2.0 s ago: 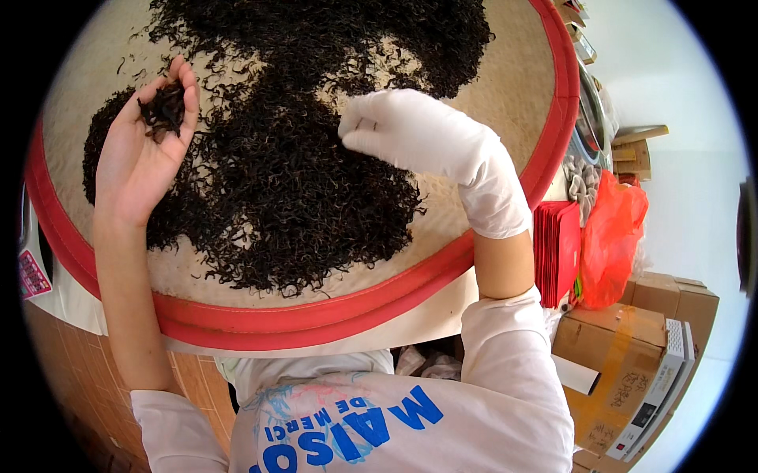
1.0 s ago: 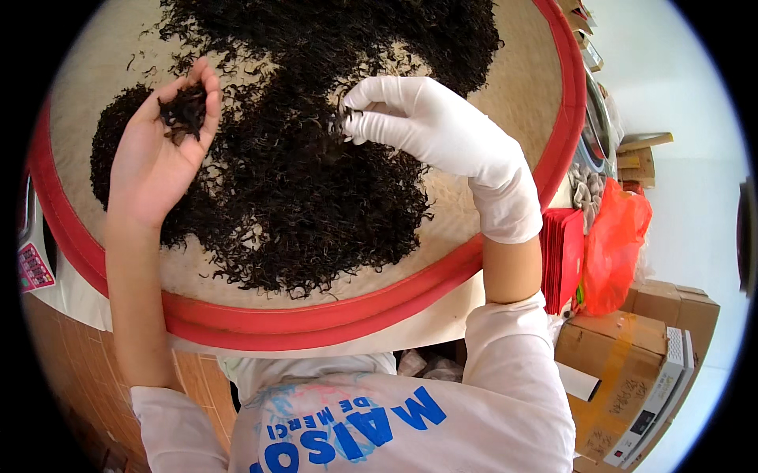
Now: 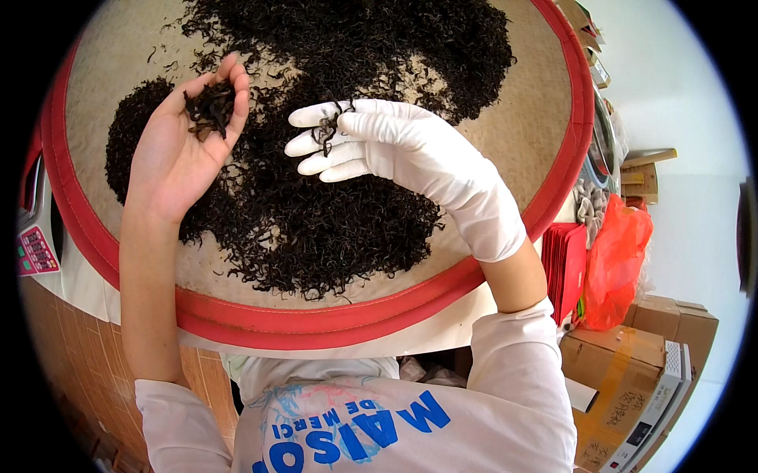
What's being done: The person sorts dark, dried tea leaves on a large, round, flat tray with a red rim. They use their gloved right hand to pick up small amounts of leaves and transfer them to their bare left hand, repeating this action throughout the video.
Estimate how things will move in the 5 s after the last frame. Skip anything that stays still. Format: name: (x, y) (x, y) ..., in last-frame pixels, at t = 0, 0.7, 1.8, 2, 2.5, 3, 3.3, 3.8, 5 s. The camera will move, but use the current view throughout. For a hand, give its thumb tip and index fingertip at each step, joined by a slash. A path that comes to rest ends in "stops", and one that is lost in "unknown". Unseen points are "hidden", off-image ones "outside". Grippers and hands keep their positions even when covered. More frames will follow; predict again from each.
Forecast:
handful of dark dried tea leaves: (211, 108) (279, 151) (205, 113) (205, 109) (194, 97) (193, 96) (198, 95) (197, 98) (183, 92)
pinch of curly dark tea strands: (329, 127) (321, 107) hidden hidden hidden hidden hidden hidden hidden
left hand: (203, 81)/(237, 62) (268, 113)/(297, 114) (200, 86)/(231, 66) (198, 83)/(228, 64) (181, 74)/(206, 56) (179, 74)/(207, 52) (177, 75)/(203, 56) (181, 76)/(213, 53) (167, 79)/(195, 53)
right hand: (347, 108)/(301, 122) (313, 132)/(293, 131) (392, 124)/(377, 116) (383, 142)/(391, 118) (322, 173)/(310, 113) (363, 113)/(348, 81) (352, 201)/(305, 210) (401, 248)/(386, 169) (376, 284)/(331, 261)

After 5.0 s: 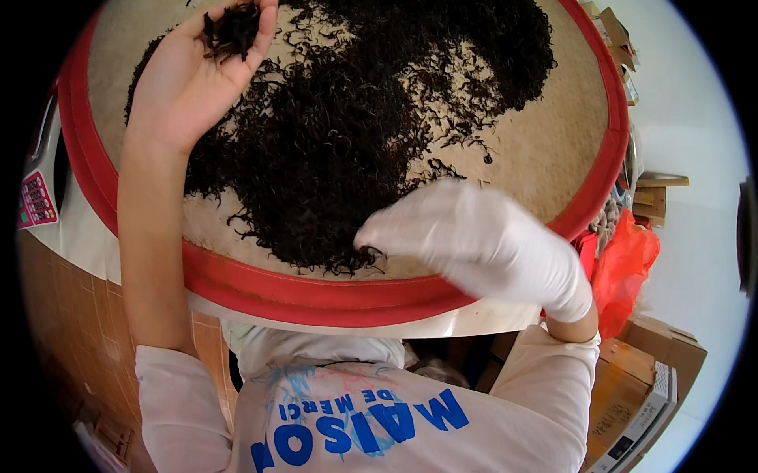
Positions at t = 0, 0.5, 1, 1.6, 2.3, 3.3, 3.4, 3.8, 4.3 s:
right hand: (425, 259)/(382, 230) (378, 58)/(403, 15) (350, 75)/(345, 47) (411, 91)/(393, 76) (390, 153)/(381, 110) (375, 170)/(344, 105) (366, 192)/(328, 124) (416, 134)/(403, 117) (374, 131)/(372, 110)

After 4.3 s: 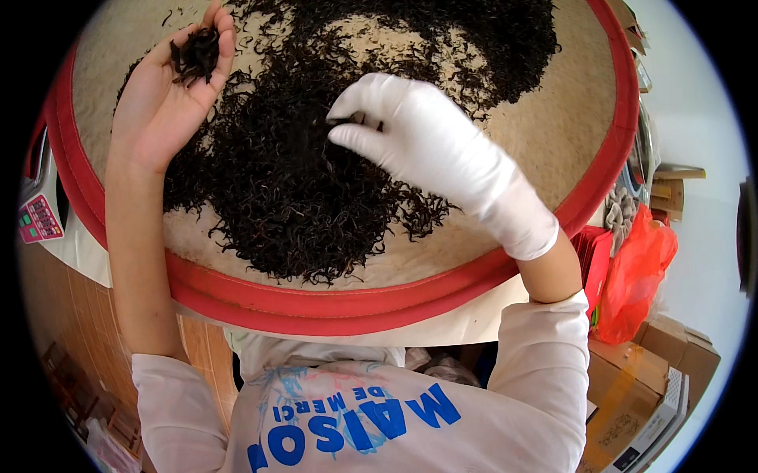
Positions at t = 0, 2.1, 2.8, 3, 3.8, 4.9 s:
handful of dark dried tea leaves: (195, 56) (193, 56) (197, 57) (197, 57) (285, 115) (260, 91)
left hand: (182, 38)/(215, 12) (184, 36)/(212, 15) (186, 35)/(218, 11) (185, 34)/(219, 11) (284, 72)/(324, 72) (254, 53)/(294, 48)
right hand: (341, 136)/(340, 113) (365, 145)/(371, 124) (363, 114)/(331, 113) (354, 115)/(342, 121) (405, 137)/(396, 111) (390, 119)/(386, 114)

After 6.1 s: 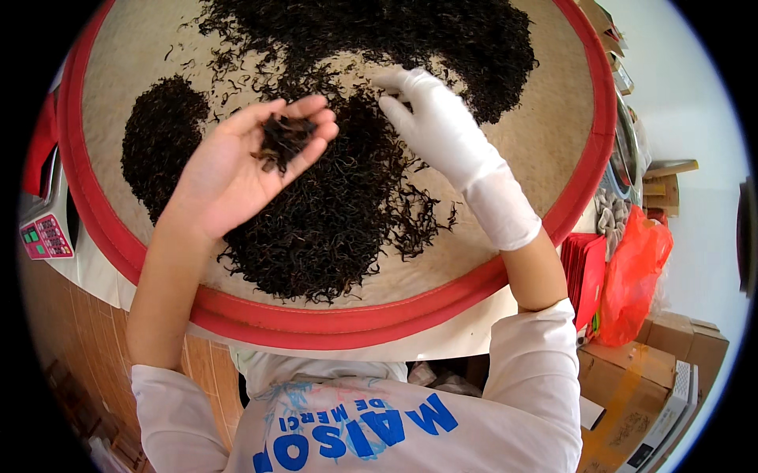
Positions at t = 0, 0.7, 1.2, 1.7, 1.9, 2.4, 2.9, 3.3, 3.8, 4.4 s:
handful of dark dried tea leaves: (284, 141) (195, 89) (199, 89) (198, 86) (206, 87) (208, 90) (259, 121) (221, 98) (208, 97) (196, 93)
small brown dried tea leaf: hidden hidden hidden hidden hidden (252, 176) (267, 100) hidden hidden hidden
left hand: (277, 101)/(319, 102) (183, 69)/(209, 46) (182, 70)/(212, 45) (182, 68)/(212, 44) (188, 70)/(216, 49) (192, 71)/(222, 49) (246, 92)/(276, 86) (209, 74)/(233, 60) (194, 75)/(225, 53) (185, 74)/(207, 53)
right hand: (386, 98)/(379, 89) (307, 187)/(296, 110) (315, 172)/(292, 119) (315, 159)/(298, 147) (272, 189)/(248, 180) (266, 173)/(261, 163) (290, 104)/(281, 92) (371, 208)/(346, 232) (365, 177)/(343, 154) (280, 173)/(256, 150)

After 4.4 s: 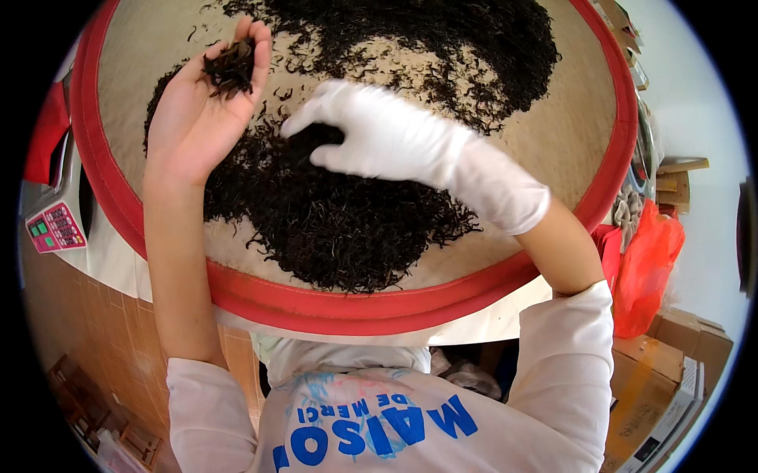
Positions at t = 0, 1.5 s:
right hand: (320, 154)/(293, 129) (419, 263)/(401, 242)

